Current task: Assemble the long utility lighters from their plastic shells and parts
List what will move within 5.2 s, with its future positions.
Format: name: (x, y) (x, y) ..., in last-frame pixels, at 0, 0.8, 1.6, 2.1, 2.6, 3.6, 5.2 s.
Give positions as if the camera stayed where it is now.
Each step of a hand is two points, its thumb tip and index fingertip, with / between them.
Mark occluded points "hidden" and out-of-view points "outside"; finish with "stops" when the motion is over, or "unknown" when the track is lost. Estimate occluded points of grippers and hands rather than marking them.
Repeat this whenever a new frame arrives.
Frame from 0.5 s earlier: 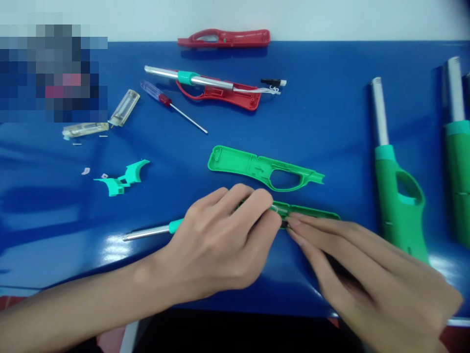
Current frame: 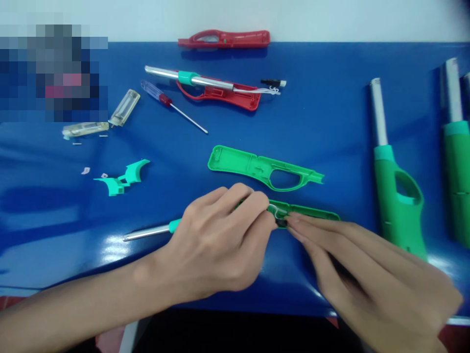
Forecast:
left hand: (256, 210)/(258, 229) (257, 210)/(262, 220) (260, 212)/(261, 225) (270, 215)/(266, 224) (271, 219)/(272, 222) (265, 220)/(271, 219) (270, 226)/(266, 242)
right hand: (310, 227)/(285, 227) (317, 248)/(289, 227) (315, 231)/(297, 218) (314, 232)/(296, 221) (317, 225)/(297, 222) (326, 283)/(290, 237) unknown

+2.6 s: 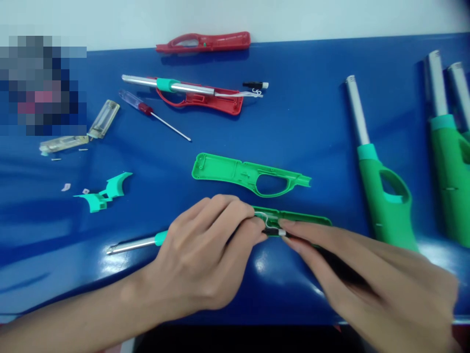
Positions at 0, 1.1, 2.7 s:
left hand: (257, 228)/(259, 230) (252, 229)/(258, 228) (253, 239)/(255, 252)
right hand: (307, 231)/(286, 229) (317, 292)/(278, 245) unknown

